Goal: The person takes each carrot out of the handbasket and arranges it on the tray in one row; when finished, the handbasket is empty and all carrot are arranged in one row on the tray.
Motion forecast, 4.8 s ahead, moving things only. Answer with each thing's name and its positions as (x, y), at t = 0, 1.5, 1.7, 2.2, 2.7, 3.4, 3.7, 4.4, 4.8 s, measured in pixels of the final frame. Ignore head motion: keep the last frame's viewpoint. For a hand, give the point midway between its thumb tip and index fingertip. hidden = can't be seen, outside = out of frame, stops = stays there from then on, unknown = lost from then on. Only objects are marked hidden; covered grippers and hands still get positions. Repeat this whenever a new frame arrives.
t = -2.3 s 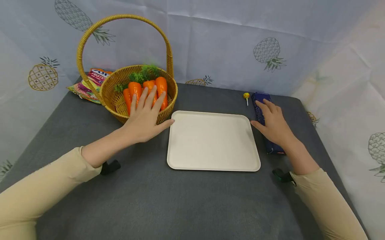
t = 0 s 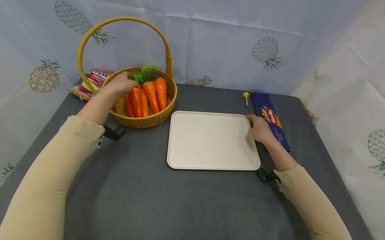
orange carrot with green top: (136, 101) (136, 101) (136, 101) (137, 100) (136, 98) (134, 91) (135, 88) (146, 88) (142, 92)
left hand: (132, 76) (135, 85) (135, 85) (136, 86) (135, 86) (131, 73) (133, 70) (143, 69) (139, 73)
right hand: (250, 122) (254, 137) (254, 143) (255, 146) (257, 148) (256, 152) stops

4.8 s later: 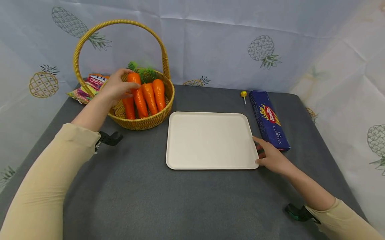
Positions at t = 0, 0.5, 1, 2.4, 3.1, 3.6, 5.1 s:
orange carrot with green top: (138, 94) (137, 97) (140, 93) (184, 101) (213, 117) (229, 126) (245, 141)
left hand: (135, 75) (135, 83) (137, 77) (183, 83) (216, 100) (233, 110) (249, 129)

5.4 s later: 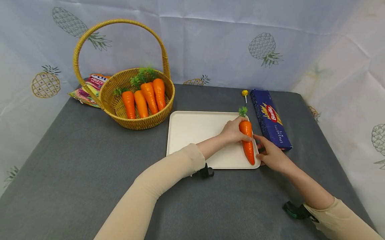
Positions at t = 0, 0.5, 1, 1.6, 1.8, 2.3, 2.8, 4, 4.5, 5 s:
left hand: (251, 129) (251, 128) (249, 120) (236, 95) (227, 84) (190, 65) (168, 64) (142, 65) (143, 72) (148, 77)

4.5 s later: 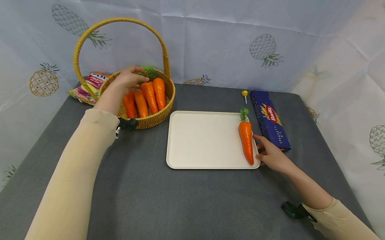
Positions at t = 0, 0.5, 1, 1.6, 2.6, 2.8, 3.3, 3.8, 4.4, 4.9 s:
orange carrot with green top: (149, 97) (149, 97) (149, 97) (149, 97) (149, 97) (149, 97) (150, 96) (149, 95) (149, 90) (153, 83)
left hand: (144, 71) (148, 77) (151, 81) (150, 79) (148, 79) (149, 81) (151, 82) (152, 82) (150, 72) (150, 63)

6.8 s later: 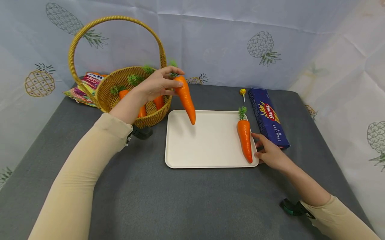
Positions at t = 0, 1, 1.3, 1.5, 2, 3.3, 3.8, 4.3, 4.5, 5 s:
orange carrot with green top: (186, 99) (208, 118) (214, 123) (217, 125) (225, 129) (233, 141) stops
left hand: (182, 78) (208, 99) (214, 104) (218, 106) (226, 110) (237, 126) (238, 127) (238, 127) (237, 126) (235, 123)

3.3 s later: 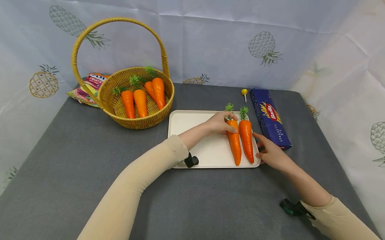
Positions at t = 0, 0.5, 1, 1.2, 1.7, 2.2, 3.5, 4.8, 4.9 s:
left hand: (238, 126) (240, 127) (240, 127) (239, 126) (237, 123) (232, 112) (192, 69) (149, 57) (148, 58)

